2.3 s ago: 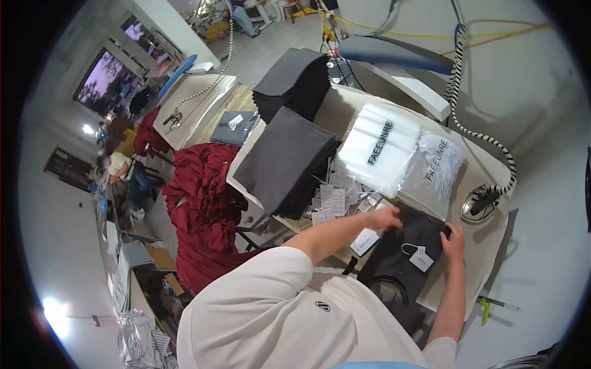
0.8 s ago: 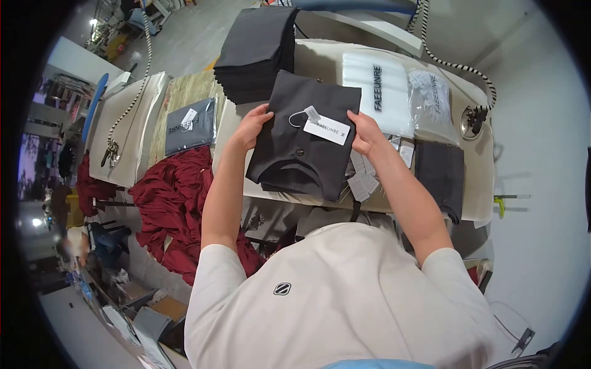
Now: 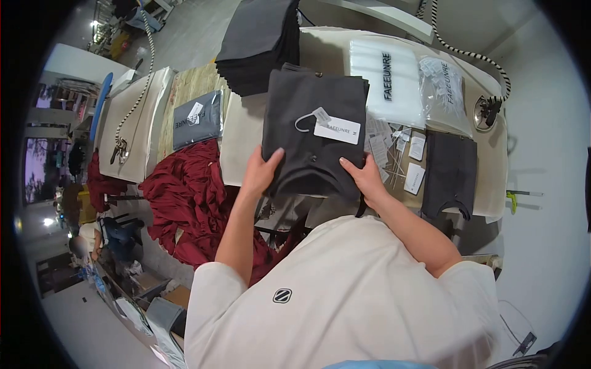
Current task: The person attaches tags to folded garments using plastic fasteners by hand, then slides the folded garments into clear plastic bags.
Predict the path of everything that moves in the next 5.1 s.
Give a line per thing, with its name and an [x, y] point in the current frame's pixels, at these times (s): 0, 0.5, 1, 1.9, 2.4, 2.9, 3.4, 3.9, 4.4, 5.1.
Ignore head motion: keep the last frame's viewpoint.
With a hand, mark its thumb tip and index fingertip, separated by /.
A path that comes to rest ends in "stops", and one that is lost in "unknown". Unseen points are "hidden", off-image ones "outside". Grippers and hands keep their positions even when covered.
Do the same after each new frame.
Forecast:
dark gray folded garment: [314, 134] [313, 146] [307, 146] [345, 182] [349, 194] [378, 193] [392, 191] [445, 174] [494, 219] [495, 203]
left hand: [280, 152]/[270, 147] [315, 191]/[274, 172] [325, 200]/[294, 179] [299, 168]/[299, 152] [313, 166]/[313, 158] [309, 164]/[316, 130] [341, 151]/[348, 152] [363, 178]/[351, 165] [409, 123]/[411, 118] [399, 116]/[397, 116]
right hand: [343, 160]/[351, 155] [343, 177]/[362, 129] [338, 186]/[339, 167] [398, 208]/[390, 199] [402, 218]/[398, 206] [428, 212]/[421, 202] [443, 210]/[437, 203] [473, 218]/[473, 205] [480, 248]/[487, 245] [481, 231]/[488, 227]

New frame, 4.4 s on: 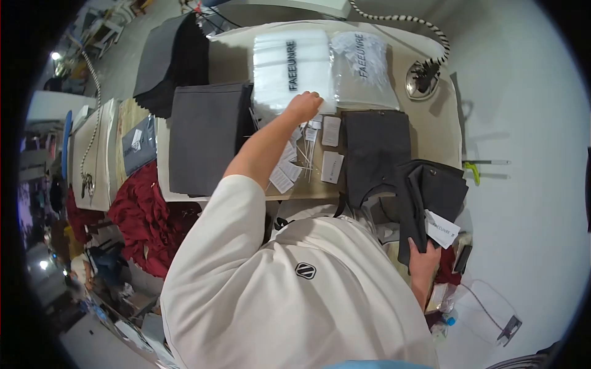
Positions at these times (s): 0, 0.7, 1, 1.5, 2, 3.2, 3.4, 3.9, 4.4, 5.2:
dark gray folded garment: [429, 203] [423, 186] [422, 190] [363, 137] [360, 136] [360, 117] [334, 87] [256, 95] [231, 147] [228, 186]
clear printed plastic bag: [293, 70] [291, 70] [289, 64] [327, 115] [316, 124] [310, 110] [291, 85] [174, 88] [173, 133] [182, 131]
left hand: [315, 110]/[318, 104] [305, 105]/[304, 105] [297, 76]/[297, 77] [354, 168]/[367, 155] [347, 187]/[352, 181] [330, 169]/[326, 163] [282, 145]/[281, 134] [179, 178]/[175, 175] [194, 177]/[187, 159] [200, 182]/[196, 163]
right hand: [412, 240]/[423, 235] [404, 222]/[417, 216] [407, 224]/[417, 220] [370, 153]/[370, 154] [368, 155]/[368, 159] [366, 135]/[370, 135] [337, 103]/[345, 103] [266, 104]/[277, 104] [285, 170]/[286, 159] [273, 193]/[266, 179]

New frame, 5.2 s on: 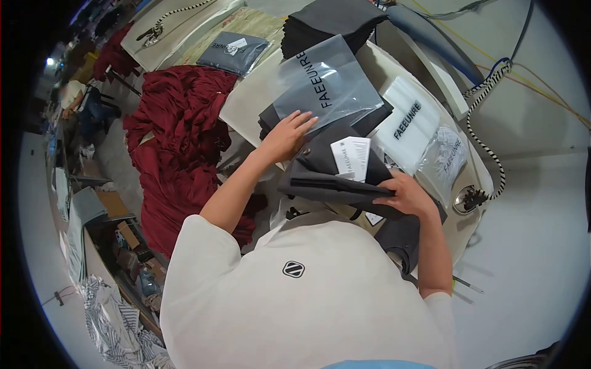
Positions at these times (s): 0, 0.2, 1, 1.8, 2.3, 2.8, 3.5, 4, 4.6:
dark gray folded garment: [342, 166] [338, 170] [355, 147] [356, 142] [347, 128] [351, 122] [320, 108] [324, 111] [324, 117]
clear printed plastic bag: [323, 88] [328, 91] [332, 82] [328, 89] [311, 88] [333, 73] [321, 106] [324, 111] [324, 117]
left hand: [303, 138]/[318, 122] [301, 139]/[320, 124] [296, 117]/[295, 100] [326, 120]/[323, 97] [331, 126]/[327, 102] [365, 127]/[376, 101] [377, 156]/[384, 131] [382, 175]/[392, 162] [406, 155]/[404, 152]
right hand: [376, 203]/[378, 189] [375, 197]/[376, 186] [383, 180]/[393, 178] [374, 183]/[382, 178] [366, 180]/[368, 167] [388, 192]/[386, 172] [337, 171]/[335, 147] [399, 159]/[396, 154] [395, 161]/[391, 157]

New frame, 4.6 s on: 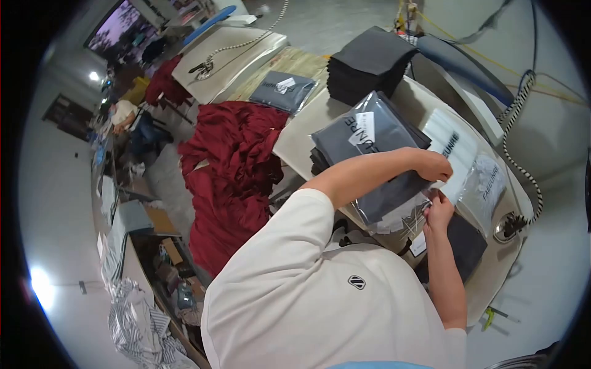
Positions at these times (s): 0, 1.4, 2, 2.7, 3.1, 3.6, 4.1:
dark gray folded garment: [369, 152] [294, 118] [285, 92] stops
clear printed plastic bag: [369, 152] [294, 118] [285, 92] stops
white tags on plastic fastener: hidden hidden [433, 206] [436, 205] [490, 280] [482, 291] [482, 290]
left hand: [443, 183]/[441, 182] [258, 112]/[257, 107] [323, 132]/[324, 129] [516, 310]/[517, 316] [517, 314]/[511, 323] [519, 320]/[517, 317] [538, 310]/[539, 306]
right hand: [434, 190]/[430, 187] [376, 213]/[372, 206] [425, 235]/[425, 237] [428, 232]/[428, 236] [465, 268]/[464, 267] [468, 276]/[467, 275] [466, 274]/[464, 273]

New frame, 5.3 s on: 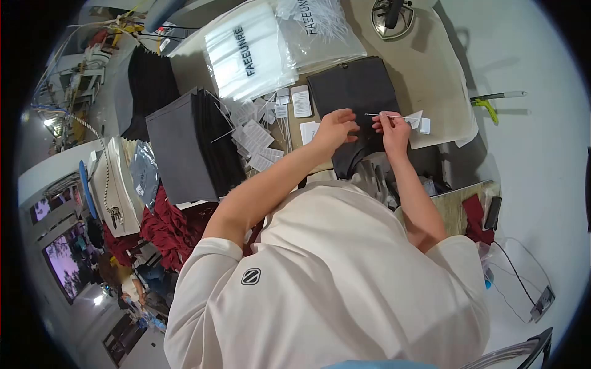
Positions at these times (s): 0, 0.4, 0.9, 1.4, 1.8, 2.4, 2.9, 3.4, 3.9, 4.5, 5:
dark gray folded garment: [356, 103] [356, 103] [356, 103] [356, 103] [356, 103] [356, 103] [356, 103] [356, 103] [358, 111] [363, 116] [185, 156]
white tags on plastic fastener: [415, 120] [412, 116] [406, 105] [406, 99] [402, 109] [381, 116] [377, 119] [378, 120] [377, 117] [376, 120] [185, 175]
left hand: [355, 119]/[356, 113] [362, 116]/[360, 116] [358, 115]/[358, 114] [358, 115]/[358, 113] [354, 116]/[355, 117] [346, 136]/[345, 139] [356, 126]/[355, 132] [358, 126]/[356, 134] [316, 83]/[312, 69] [327, 112]/[331, 107] [149, 168]/[155, 159]
right hand: [382, 113]/[379, 114] [380, 110]/[377, 114] [373, 106]/[372, 113] [368, 107]/[366, 111] [365, 114]/[363, 119] [372, 127]/[375, 134] [360, 137]/[360, 142] [360, 133]/[358, 139] [371, 61]/[369, 51] [389, 91]/[380, 88] [196, 135]/[191, 138]

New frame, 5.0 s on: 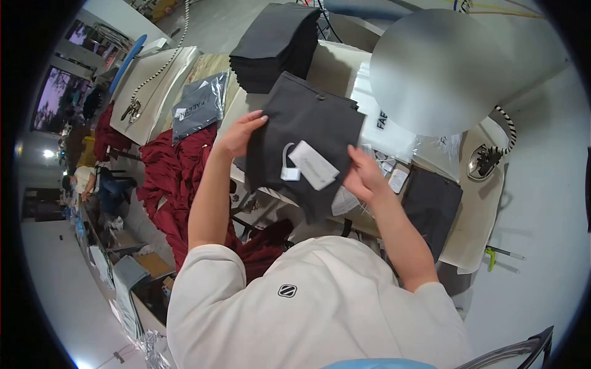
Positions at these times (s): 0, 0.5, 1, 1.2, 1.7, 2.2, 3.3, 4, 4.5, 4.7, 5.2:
dark gray folded garment: [305, 143] [294, 138] [289, 135] [290, 142] [282, 156] [288, 159] [439, 208] [458, 239] [449, 217] [440, 200] [443, 183]
white tags on plastic fastener: [312, 165] [301, 140] [300, 143] [307, 149] [296, 162] [301, 163] hidden hidden hidden hidden hidden
clear printed plastic bag: [379, 120] [379, 120] [379, 120] [379, 120] [379, 120] [379, 120] [379, 120] [386, 108] [394, 109] [420, 146] [418, 151]
left hand: [272, 120]/[279, 117] [273, 99]/[279, 99] [261, 137]/[250, 125] [265, 162]/[257, 149] [281, 190]/[248, 164] [279, 190]/[246, 168] [401, 140]/[401, 136] [392, 150]/[391, 147] [413, 124]/[417, 120] [422, 208]/[430, 205] [408, 208]/[420, 205]
right hand: [354, 147]/[340, 141] [336, 124]/[329, 120] [311, 171]/[327, 164] [311, 172]/[330, 163] [308, 182]/[328, 142] [311, 188]/[319, 153] [420, 228]/[428, 226] [443, 256]/[446, 253] [439, 232]/[440, 227] [433, 214]/[432, 211] [445, 193]/[438, 196]

